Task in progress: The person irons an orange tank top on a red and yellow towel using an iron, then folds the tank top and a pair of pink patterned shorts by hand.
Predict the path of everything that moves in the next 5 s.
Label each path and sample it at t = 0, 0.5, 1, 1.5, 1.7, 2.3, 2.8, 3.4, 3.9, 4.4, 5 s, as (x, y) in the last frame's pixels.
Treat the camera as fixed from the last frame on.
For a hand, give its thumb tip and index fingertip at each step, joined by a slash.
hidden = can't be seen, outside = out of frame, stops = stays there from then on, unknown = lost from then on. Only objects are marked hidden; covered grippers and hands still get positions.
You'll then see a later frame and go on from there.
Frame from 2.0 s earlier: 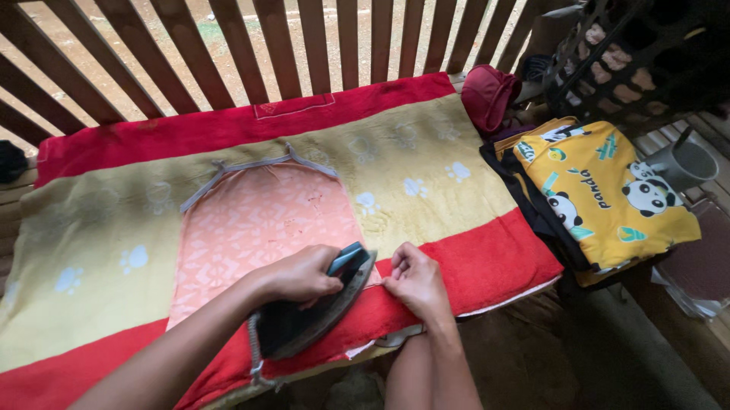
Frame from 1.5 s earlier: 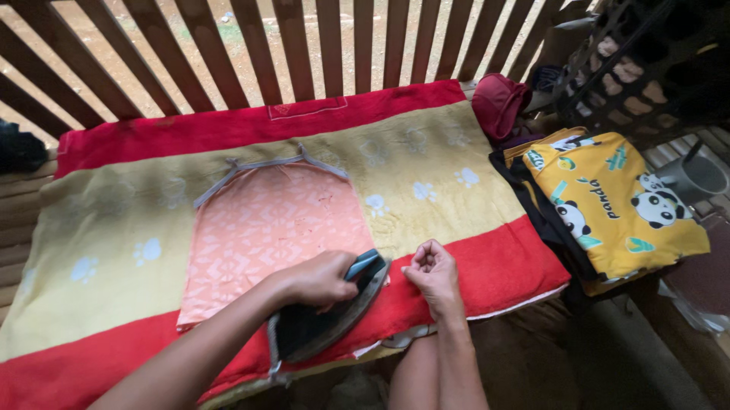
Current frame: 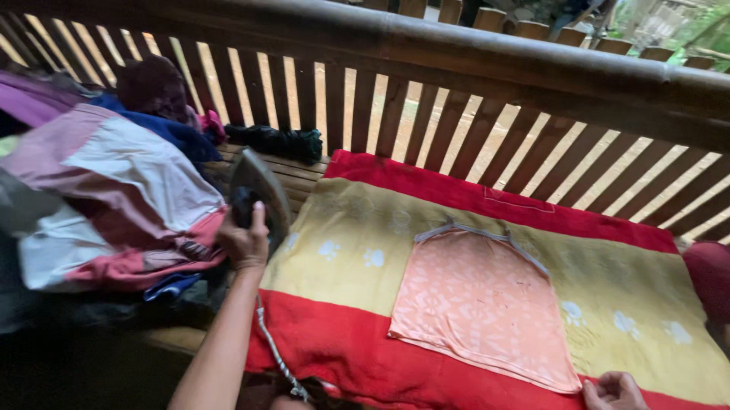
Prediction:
dark clothes iron: (255, 205) (255, 221) stops
orange tank top: (481, 303) (481, 303) (467, 299) (466, 290) (464, 290) (465, 288) (492, 303) (545, 324) (539, 219) (485, 305) (492, 307)
left hand: (256, 203)/(252, 205) (258, 254)/(231, 245) (434, 378)/(424, 362) (440, 338)/(447, 340) (437, 328)/(447, 331) (429, 303)/(443, 311) (405, 315)/(410, 321) (462, 260)/(466, 265) (470, 151)/(450, 144) (424, 320)/(406, 306) (419, 326)/(407, 309)
right hand: (579, 362)/(597, 366) (563, 306)/(568, 307) (466, 224)/(467, 216) (454, 227)/(458, 221) (455, 227)/(460, 228) (459, 226)/(464, 230) (509, 217)/(508, 219) (669, 262)/(667, 255) (675, 204)/(680, 198) (572, 368)/(577, 356) (597, 370)/(600, 363)

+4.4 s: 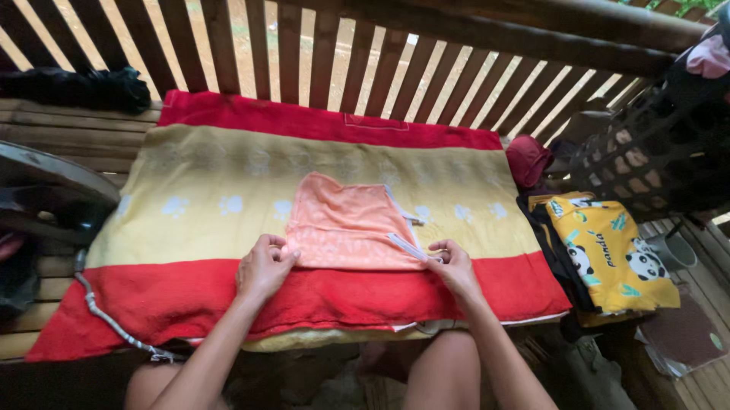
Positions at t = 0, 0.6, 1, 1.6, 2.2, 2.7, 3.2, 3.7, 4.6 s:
orange tank top: (348, 225) (348, 225) (349, 237) (349, 237) (349, 237) (349, 234) (364, 237) (349, 238) (350, 250)
left hand: (296, 254)/(279, 245) (285, 259)/(273, 247) (279, 282)/(265, 267) (255, 330)/(253, 310) (302, 310)/(292, 300) (315, 241)/(309, 234) (340, 210)/(322, 178) (307, 187)/(312, 184) (294, 250)/(293, 249)
right hand: (426, 260)/(431, 250) (441, 256)/(443, 250) (407, 299)/(410, 279) (361, 326)/(364, 312) (358, 322)/(360, 308) (395, 212)/(399, 206) (410, 203)/(419, 206) (383, 196)/(390, 191) (408, 253)/(401, 246)

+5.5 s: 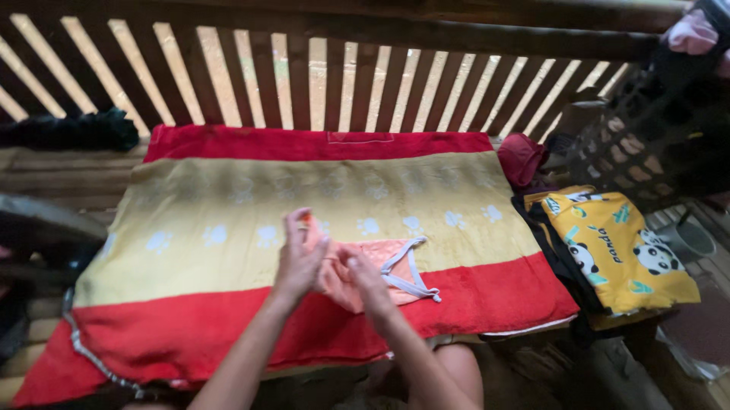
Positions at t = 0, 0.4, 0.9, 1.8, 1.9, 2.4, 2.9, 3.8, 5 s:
orange tank top: (363, 271) (382, 272) (387, 266) (399, 266) (400, 264) (494, 267) (644, 210) (632, 252) hidden
left hand: (326, 237)/(305, 210) (421, 247)/(410, 222) (373, 256)/(359, 240) (374, 267)/(355, 256) (387, 260)/(379, 251) (483, 281)/(485, 269) (534, 299)/(528, 294) (447, 279)/(447, 275) (13, 276)/outside
right hand: (353, 260)/(343, 249) (462, 258)/(452, 250) (394, 256)/(400, 232) (443, 248)/(441, 239) (429, 256)/(423, 248) (513, 266)/(491, 253) (681, 226)/(661, 206) (495, 296)/(503, 278) (161, 317)/(158, 316)

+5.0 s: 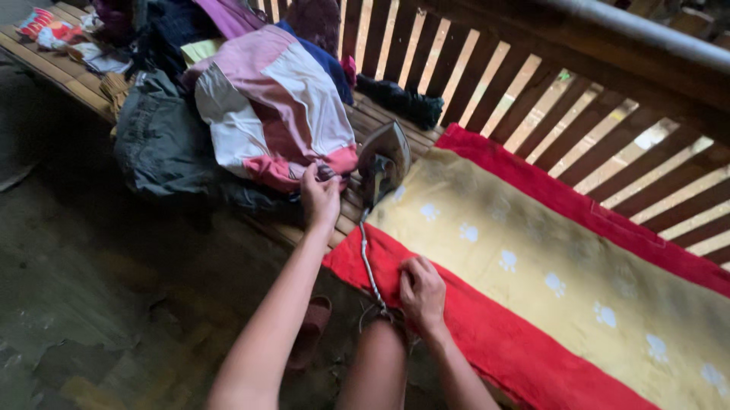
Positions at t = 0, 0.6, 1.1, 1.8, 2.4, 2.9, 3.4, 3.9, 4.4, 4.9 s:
pink and white patterned shorts: (274, 105) (276, 104) (235, 214) (330, 285) (342, 347) (309, 350) (339, 355) (326, 349) (321, 352) (332, 351)
left hand: (335, 178)/(318, 166) (322, 146)/(316, 151) (202, 251)/(208, 252) outside/(329, 366) (326, 371)/(308, 351) (273, 293)/(278, 284) (319, 343)/(309, 310) (318, 330)/(331, 306) (300, 290)/(305, 275) (314, 331)/(314, 312)
right hand: (404, 270)/(403, 267) (406, 268)/(407, 265) (390, 268)/(394, 256) (400, 326)/(402, 286) (428, 310)/(434, 302) (341, 388)/(353, 342) (415, 291)/(402, 296) (392, 314)/(392, 300) (349, 382)/(349, 320) (386, 307)/(388, 284)

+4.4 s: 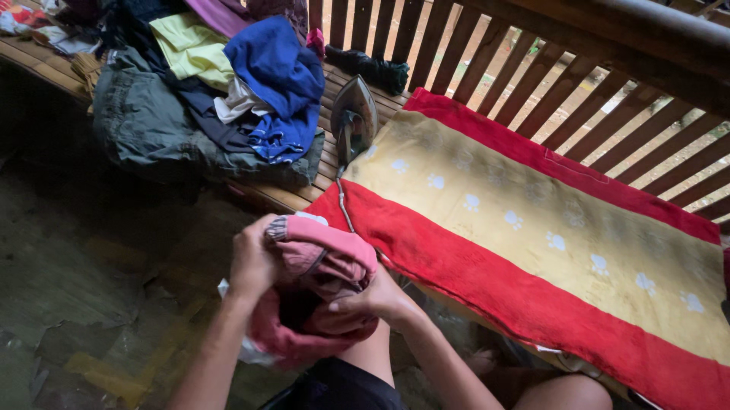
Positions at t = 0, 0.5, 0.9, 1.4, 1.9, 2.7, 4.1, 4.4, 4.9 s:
pink and white patterned shorts: (310, 285) (320, 293) (318, 285) (329, 295) (337, 289) (344, 289) (350, 292) (341, 299) (358, 283)
left hand: (286, 236)/(289, 223) (302, 272)/(301, 256) (295, 247)/(304, 230) (306, 261)/(305, 240) (323, 258)/(329, 240) (319, 262)/(323, 249) (336, 270)/(348, 253) (330, 274)/(349, 263) (331, 274)/(340, 249)
right hand: (337, 305)/(332, 254) (366, 253)/(367, 236) (345, 288)/(344, 252) (360, 281)/(344, 259) (371, 241)/(394, 219) (411, 256)/(397, 252) (386, 281)/(384, 277) (372, 297)/(368, 289) (439, 242)/(431, 245)

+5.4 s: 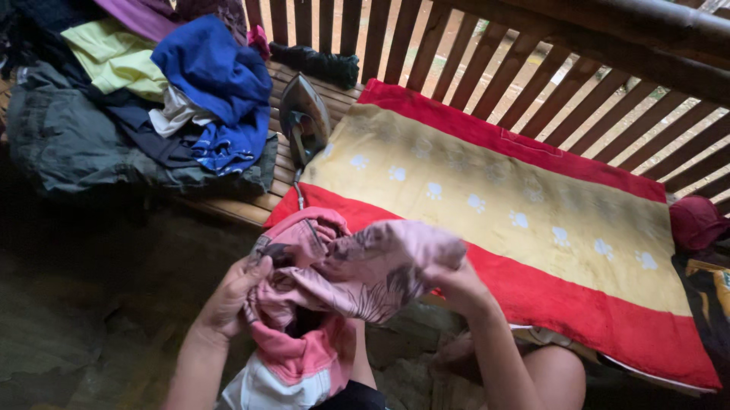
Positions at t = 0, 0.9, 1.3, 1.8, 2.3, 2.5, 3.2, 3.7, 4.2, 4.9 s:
pink and white patterned shorts: (331, 290) (338, 282) (332, 236) (319, 260) (305, 257) (270, 257) (217, 251) (241, 278) (261, 291) (258, 310)
left hand: (266, 258)/(288, 251) (287, 229)/(283, 223) (200, 220)/(212, 226) (253, 221)/(247, 205) (267, 278)/(286, 272) (230, 268)/(237, 251) (111, 188)/(156, 191) (251, 255)/(261, 223) (229, 274)/(235, 251) (238, 259)/(246, 240)
right hand: (430, 260)/(419, 243) (425, 309)/(407, 252) (514, 226)/(512, 225) (352, 270)/(354, 250) (300, 250)/(306, 255) (266, 270)/(272, 279) (303, 229)/(300, 240) (296, 253)/(311, 222) (293, 253)/(287, 237) (297, 260)/(295, 238)

